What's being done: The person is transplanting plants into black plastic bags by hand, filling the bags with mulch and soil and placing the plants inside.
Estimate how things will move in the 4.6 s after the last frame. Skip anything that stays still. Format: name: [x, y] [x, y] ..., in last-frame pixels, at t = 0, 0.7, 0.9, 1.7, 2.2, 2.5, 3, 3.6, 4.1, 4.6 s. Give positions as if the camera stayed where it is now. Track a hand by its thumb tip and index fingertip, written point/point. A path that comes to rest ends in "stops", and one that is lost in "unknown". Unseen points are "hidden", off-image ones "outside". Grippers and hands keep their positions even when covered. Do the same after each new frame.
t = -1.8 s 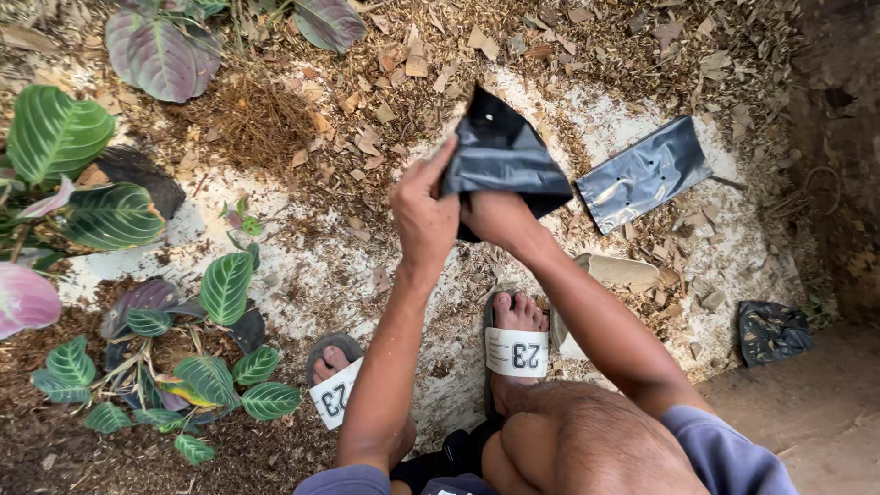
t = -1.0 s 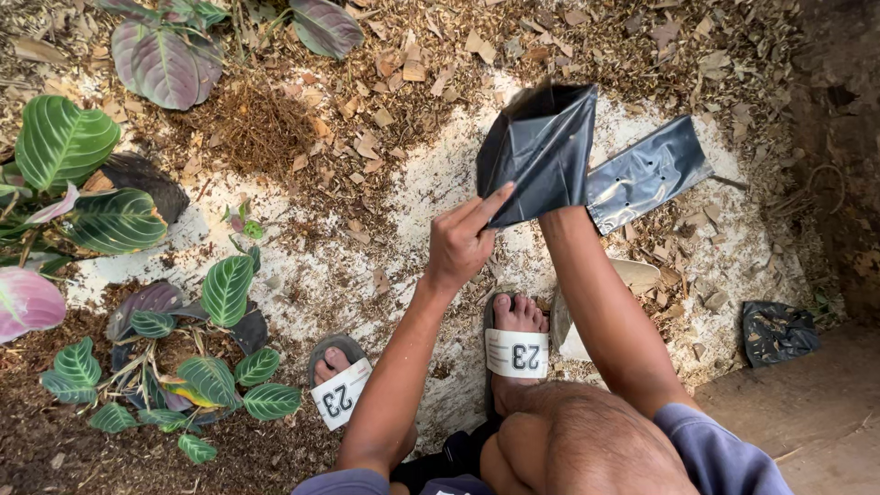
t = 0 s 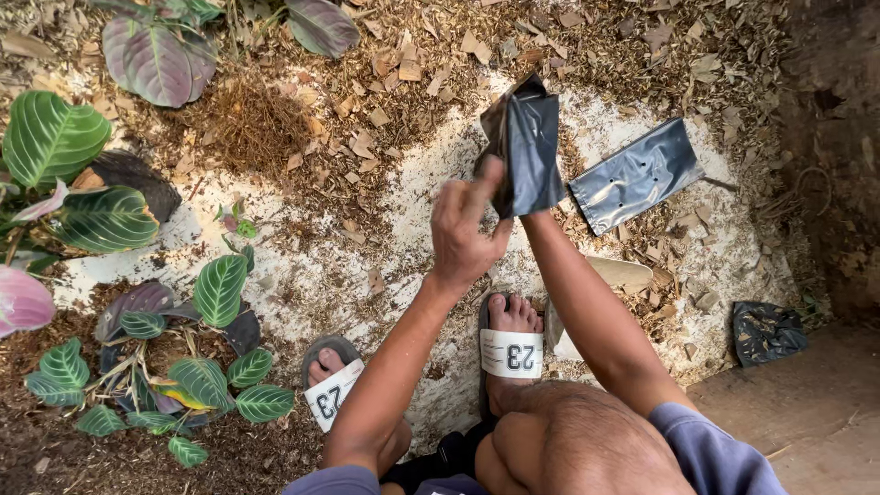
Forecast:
black plastic planting bag: [527, 148] [528, 143] [539, 123] [480, 160] [475, 175] [480, 175] [493, 194] [485, 194] [491, 205] [475, 184]
left hand: [508, 201]/[497, 166] [498, 221]/[488, 161] [512, 224]/[479, 161] [423, 155]/[430, 146] [422, 162]/[434, 167] [437, 170]/[447, 163] [436, 172]/[441, 130] [421, 167]/[425, 138] [436, 196]/[433, 163] [406, 180]/[415, 184]
right hand: [515, 140]/[503, 146] [537, 121]/[524, 125] [537, 123]/[525, 127] [481, 161]/[473, 164] [480, 167]/[471, 168] [478, 169]/[468, 168] [488, 174]/[477, 173] [486, 195]/[476, 194] [480, 185]/[471, 184] [525, 149]/[481, 165]

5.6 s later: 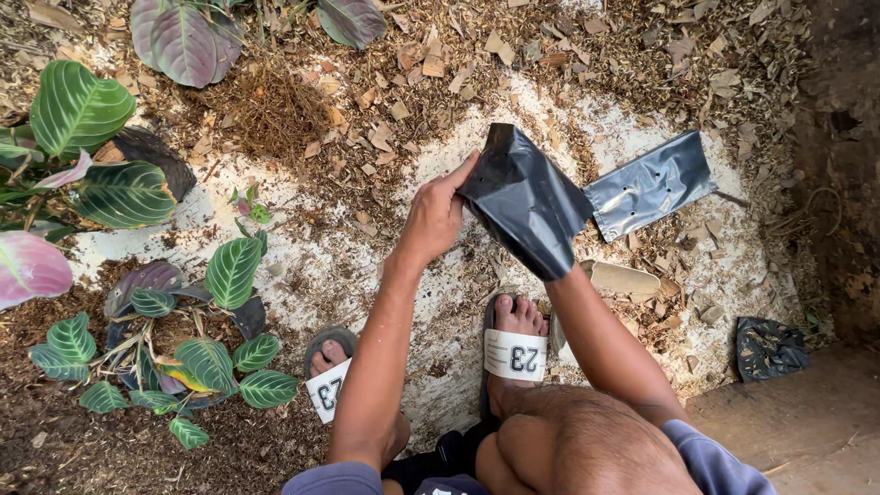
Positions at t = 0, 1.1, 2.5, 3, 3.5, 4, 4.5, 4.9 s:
black plastic planting bag: [527, 199] [486, 219] [517, 246] [519, 269] [528, 245] [536, 229] [537, 231] [533, 223]
left hand: [451, 201]/[470, 161] [433, 197]/[446, 161] [477, 184]/[499, 176] [418, 161]/[504, 173] [474, 201]/[491, 194] [480, 195]/[495, 173] [492, 191]/[503, 185] [464, 175]/[483, 208]
right hand: [491, 184]/[485, 171] [482, 220]/[474, 200] [480, 219]/[478, 210] [505, 228]/[496, 216] [496, 241]/[488, 225] [507, 217]/[500, 199] [514, 205]/[503, 192] [507, 207]/[492, 198]

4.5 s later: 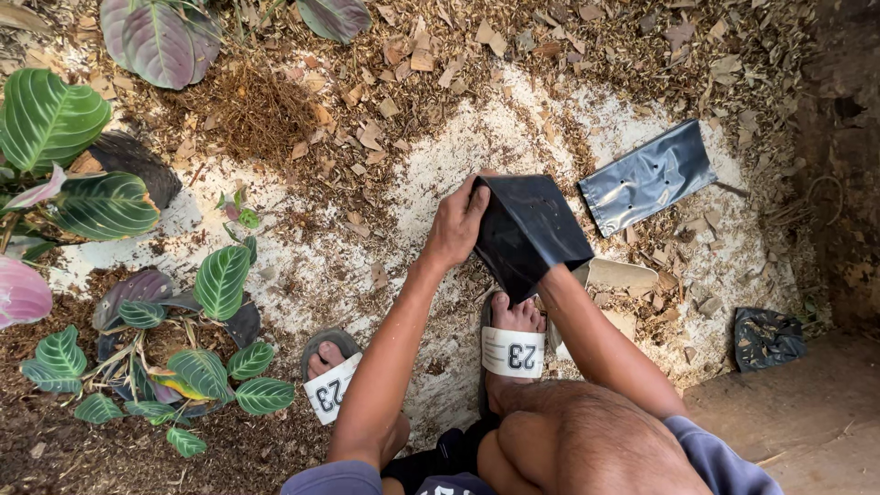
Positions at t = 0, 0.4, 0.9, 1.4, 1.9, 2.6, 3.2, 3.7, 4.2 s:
black plastic planting bag: [529, 231] [525, 222] [475, 173] [475, 159] [464, 175] [496, 164] [480, 179] [486, 187] [501, 165]
left hand: [482, 192]/[493, 185] [455, 175]/[475, 208] [437, 170]/[383, 149] [448, 181]/[402, 156] [464, 216]/[407, 153] [465, 196]/[431, 139] [438, 186]/[422, 149] [448, 176]/[435, 143] [476, 187]/[441, 129]
right hand: [505, 204]/[494, 191] [499, 206]/[483, 198] [444, 167]/[448, 170] [512, 33]/[521, 4] [398, 120]/[374, 17] [554, 93]/[526, 63] [451, 171]/[456, 153] [517, 178]/[540, 184] [603, 89]/[692, 39]

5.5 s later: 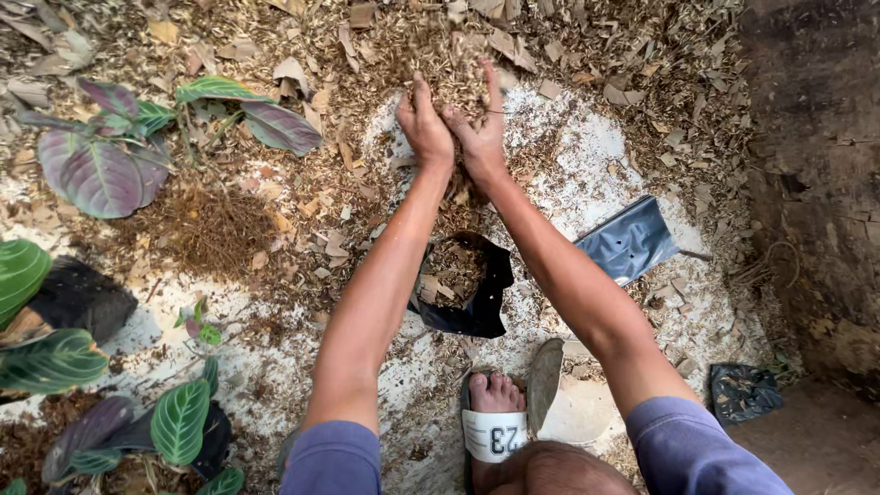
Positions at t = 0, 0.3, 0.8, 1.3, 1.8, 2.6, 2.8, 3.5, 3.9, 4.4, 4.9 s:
black plastic planting bag: [462, 283] [462, 283] [462, 283] [449, 318] [460, 313] [434, 314] [433, 310] [433, 306] [428, 313] [433, 319] [422, 306]
left hand: [413, 81]/[430, 91] [447, 95]/[468, 112] [468, 228]/[430, 173] [422, 270]/[412, 228] [435, 290]/[417, 240] [396, 285]/[386, 242] [386, 298]/[378, 245] [420, 345]/[361, 258] [419, 322]/[350, 257] [394, 275]/[394, 257] [392, 275]/[390, 257]
right hand: [442, 110]/[481, 57] [472, 125]/[469, 118] [590, 152]/[581, 130] [468, 302]/[483, 235] [438, 273]/[458, 279] [498, 286]/[490, 254] [501, 281]/[490, 240] [418, 214]/[442, 140] [501, 213]/[476, 184] [428, 311]/[423, 285] [449, 294]/[448, 283]

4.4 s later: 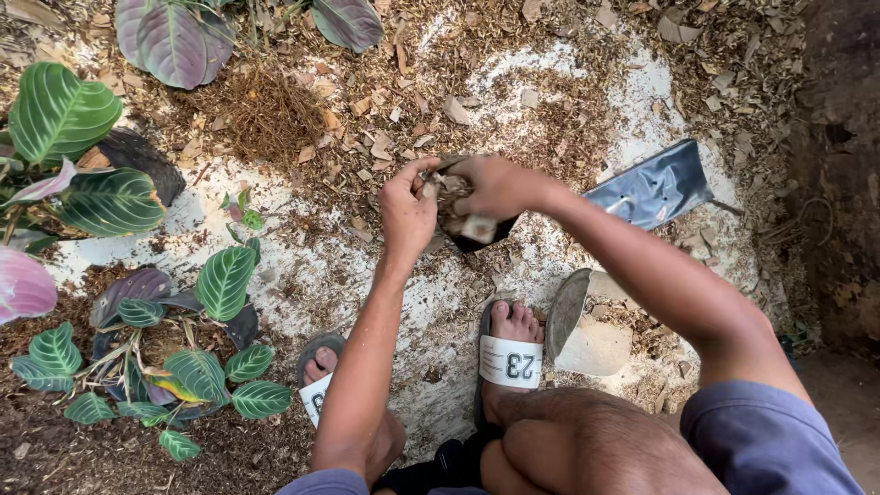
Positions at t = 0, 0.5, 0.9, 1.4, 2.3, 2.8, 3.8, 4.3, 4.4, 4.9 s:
black plastic planting bag: [478, 209] [469, 195] [488, 189] [474, 180] [485, 176] [488, 188] [487, 212] [487, 212] [487, 212] [498, 214]
plant with striped green and purple leaves: [243, 52] [243, 52] [243, 52] [243, 52] [243, 52] [243, 52] [279, 39] [528, 59] [569, 75] [532, 123]
left hand: [433, 182]/[436, 164] [432, 180]/[432, 162] [445, 177]/[449, 164] [450, 227]/[423, 203] [504, 181]/[504, 183] [487, 195]/[494, 181] [272, 47]/[261, 35] [495, 120]/[460, 70] [500, 148]/[432, 73] [482, 164]/[489, 159]
right hand: [465, 216]/[462, 193] [485, 208]/[484, 198] [456, 211]/[456, 205] [462, 203]/[464, 196] [523, 215]/[537, 224] [525, 162]/[529, 161] [423, 221]/[417, 183] [500, 44]/[499, 37] [543, 46]/[541, 47] [520, 171]/[521, 155]

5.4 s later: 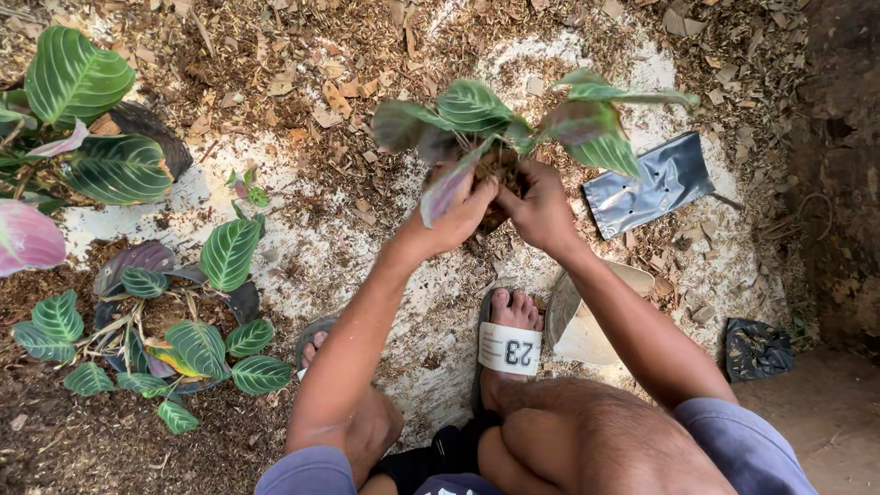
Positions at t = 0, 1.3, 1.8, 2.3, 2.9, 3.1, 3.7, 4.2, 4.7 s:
black plastic planting bag: [490, 203] [498, 188] [504, 175] [495, 176] [510, 197] [485, 193] [511, 206] hidden hidden
plant with striped green and purple leaves: [502, 131] [480, 106] [443, 104] [457, 107] [512, 136] [490, 119] [528, 152] [530, 175] [536, 166]
left hand: [493, 182]/[494, 150] [492, 120]/[486, 121] [450, 82]/[451, 75] [451, 130]/[456, 123] [490, 143]/[491, 122] [470, 127]/[472, 105] [505, 174]/[510, 154] [521, 194]/[524, 165] [534, 204]/[468, 132]
right hand: [493, 185]/[494, 176] [512, 186]/[509, 155] [502, 190]/[516, 173] [521, 182]/[522, 163] [538, 177]/[533, 160] [504, 177]/[502, 159] [536, 186]/[545, 181] [537, 183]/[560, 124] [537, 174]/[548, 142]

